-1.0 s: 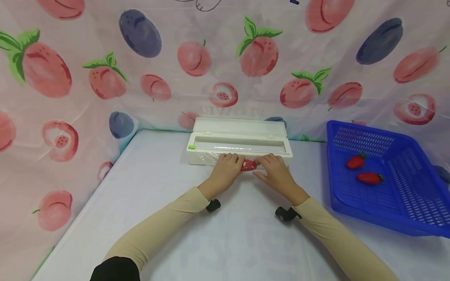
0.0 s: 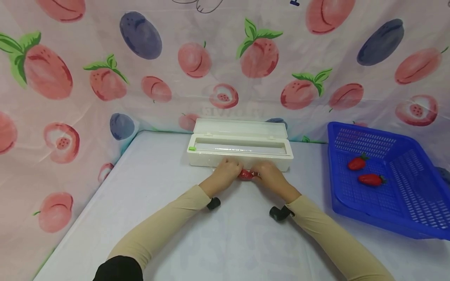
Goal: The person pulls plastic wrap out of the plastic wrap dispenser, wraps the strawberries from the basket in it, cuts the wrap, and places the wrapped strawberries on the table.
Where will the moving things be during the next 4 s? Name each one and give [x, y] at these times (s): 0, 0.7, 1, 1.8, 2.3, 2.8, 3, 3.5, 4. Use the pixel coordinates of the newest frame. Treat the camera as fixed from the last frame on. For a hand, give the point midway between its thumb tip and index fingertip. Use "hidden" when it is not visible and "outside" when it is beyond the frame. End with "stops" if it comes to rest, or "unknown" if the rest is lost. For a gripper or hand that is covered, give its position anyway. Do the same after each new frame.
clear plastic wrap sheet: [244, 164] [244, 164] [244, 164] [262, 169] stops
left hand: [239, 172] [240, 175] [237, 174] [197, 149] [201, 150] [199, 153] stops
right hand: [253, 176] [253, 174] [255, 171] [231, 159] [202, 156] [195, 158] [196, 157] [201, 152] [210, 149]

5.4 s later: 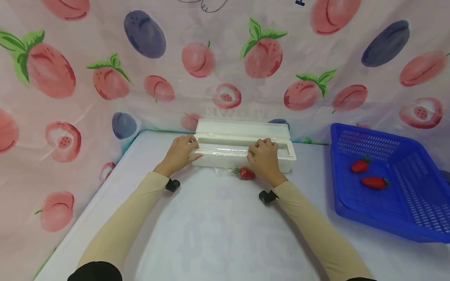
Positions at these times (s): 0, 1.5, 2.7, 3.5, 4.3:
red strawberry: [245, 173] [245, 173] [247, 200] stops
clear plastic wrap sheet: [236, 165] [243, 165] [247, 184] [245, 191] [247, 194]
left hand: [201, 153] [215, 151] [239, 198] [243, 202] [243, 197]
right hand: [251, 152] [272, 155] [255, 199] [252, 199] [251, 198]

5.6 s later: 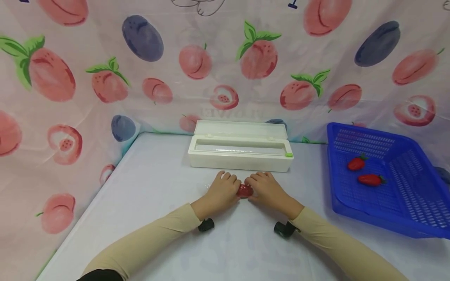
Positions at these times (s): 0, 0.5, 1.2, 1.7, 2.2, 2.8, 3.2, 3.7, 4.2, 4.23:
left hand: [240, 191] [239, 192] [237, 190] [240, 190] [238, 191] [239, 190] [242, 193] [245, 190] [230, 191] [231, 192]

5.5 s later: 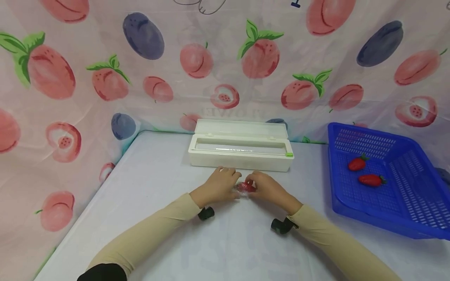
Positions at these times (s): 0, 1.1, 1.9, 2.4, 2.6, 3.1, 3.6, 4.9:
red strawberry: [247, 187] [247, 185] [239, 182] [220, 173] [211, 172] [175, 166] [153, 164] [150, 173]
clear plastic wrap sheet: [245, 187] [246, 185] [239, 182] [220, 173] [211, 172] [175, 166] [153, 164] [150, 173]
left hand: [240, 188] [239, 183] [232, 180] [213, 174] [208, 174] [175, 167] [151, 166] [158, 141]
right hand: [248, 189] [249, 187] [244, 185] [231, 176] [222, 173] [182, 166] [161, 165] [178, 135]

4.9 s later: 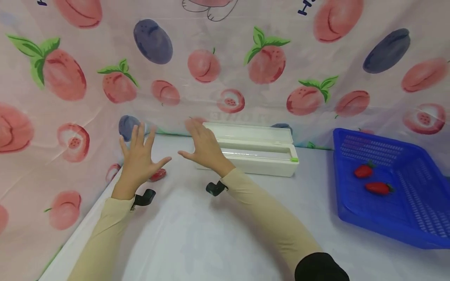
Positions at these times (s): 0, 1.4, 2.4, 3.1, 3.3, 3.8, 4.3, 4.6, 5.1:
left hand: [165, 143] [226, 159] [229, 157] [226, 148] [228, 150] [230, 150] [224, 148] [220, 146] [216, 146]
right hand: [184, 137] [275, 164] [271, 162] [271, 151] [269, 152] [268, 154] [272, 152] [274, 150] [277, 151]

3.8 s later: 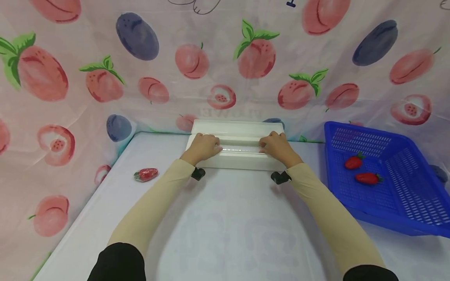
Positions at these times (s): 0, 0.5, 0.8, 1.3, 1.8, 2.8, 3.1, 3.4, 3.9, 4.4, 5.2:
clear plastic wrap sheet: [240, 148] [240, 147] [240, 146] [238, 144] [238, 143] [238, 142] [238, 142] [238, 141] [239, 138] [239, 135] [240, 134]
left hand: [222, 147] [215, 145] [212, 143] [208, 144] [203, 144] [198, 138] [199, 137] [199, 135] [197, 129] [196, 125] [194, 122]
right hand: [261, 150] [265, 147] [266, 146] [269, 146] [274, 146] [279, 138] [281, 137] [282, 135] [283, 129] [285, 125] [288, 123]

